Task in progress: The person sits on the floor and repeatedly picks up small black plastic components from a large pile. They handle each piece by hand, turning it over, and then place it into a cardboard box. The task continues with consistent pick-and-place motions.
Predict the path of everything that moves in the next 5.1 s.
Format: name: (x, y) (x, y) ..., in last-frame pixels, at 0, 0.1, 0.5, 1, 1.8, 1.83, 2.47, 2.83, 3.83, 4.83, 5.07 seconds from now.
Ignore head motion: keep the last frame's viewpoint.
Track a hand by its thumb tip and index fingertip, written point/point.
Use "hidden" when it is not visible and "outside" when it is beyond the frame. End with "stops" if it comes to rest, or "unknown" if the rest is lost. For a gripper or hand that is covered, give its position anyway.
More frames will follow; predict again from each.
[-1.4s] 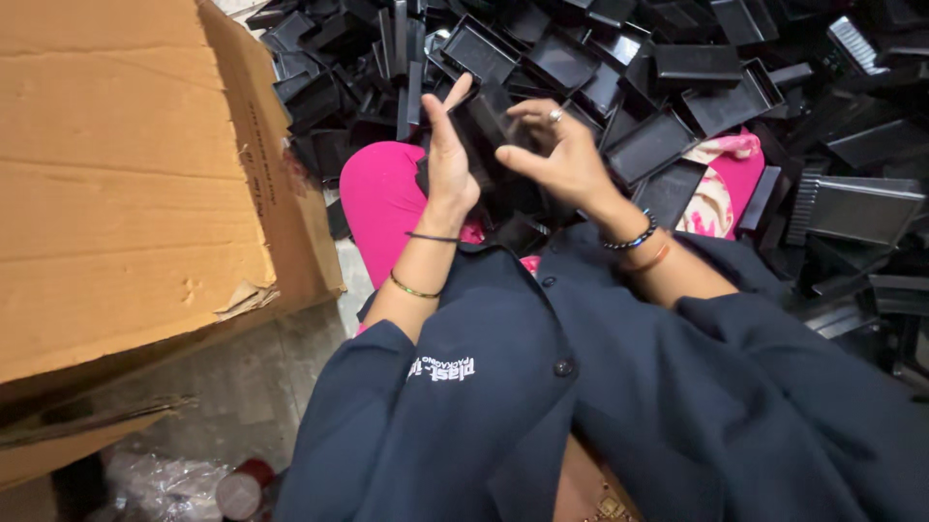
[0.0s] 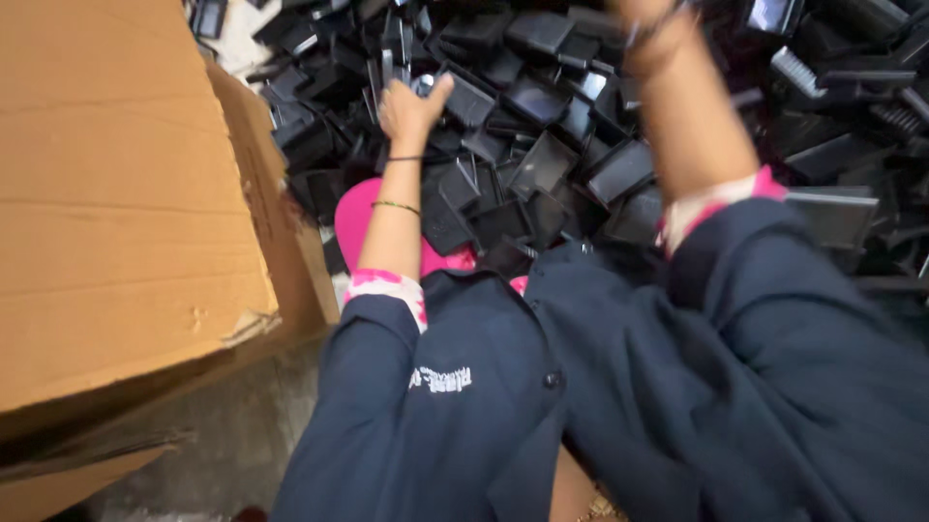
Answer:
black plastic tray: (466, 99) (468, 95) (422, 60) (480, 166) (469, 158) (469, 158) (472, 42) hidden hidden hidden hidden
black plastic lid: hidden hidden (533, 95) (499, 164) (488, 166) (488, 166) (481, 31) hidden hidden hidden hidden
left hand: (452, 79)/(402, 85) (460, 89)/(409, 83) (430, 67)/(412, 73) (455, 124)/(472, 126) (481, 144)/(466, 122) (483, 146)/(466, 121) (421, 168)/(387, 118) (383, 175)/(380, 165) (404, 166)/(363, 145) (350, 247)/(350, 263) (349, 219)/(335, 251)

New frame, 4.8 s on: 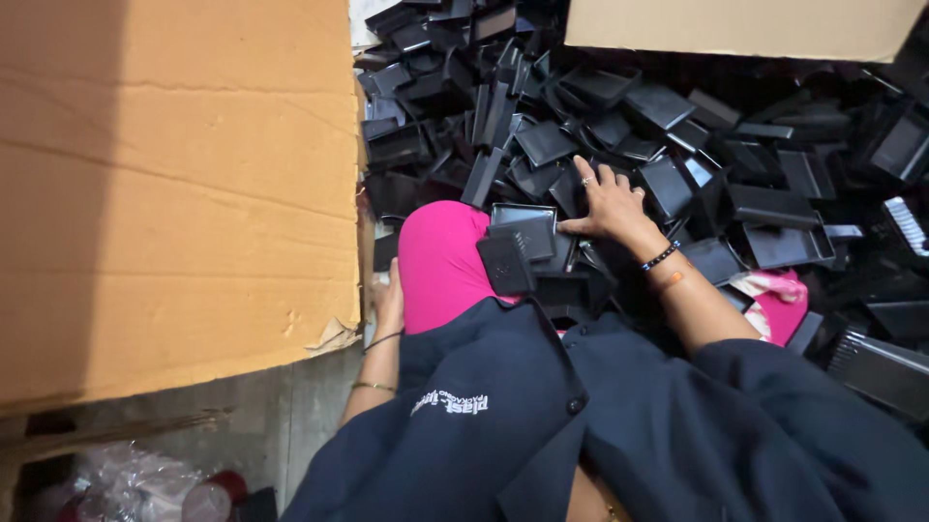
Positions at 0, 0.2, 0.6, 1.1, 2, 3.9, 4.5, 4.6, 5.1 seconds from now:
open beige cardboard box: (737, 26) (737, 26) (737, 26) (737, 26) (737, 26) hidden outside outside (769, 14)
left hand: (396, 248)/(388, 261) (404, 221)/(376, 245) (409, 164)/(386, 185) (408, 79)/(397, 95) unknown
right hand: (562, 234)/(578, 156) (554, 230)/(562, 143) (545, 231)/(559, 147) (490, 175)/(502, 83) (463, 43)/outside unknown

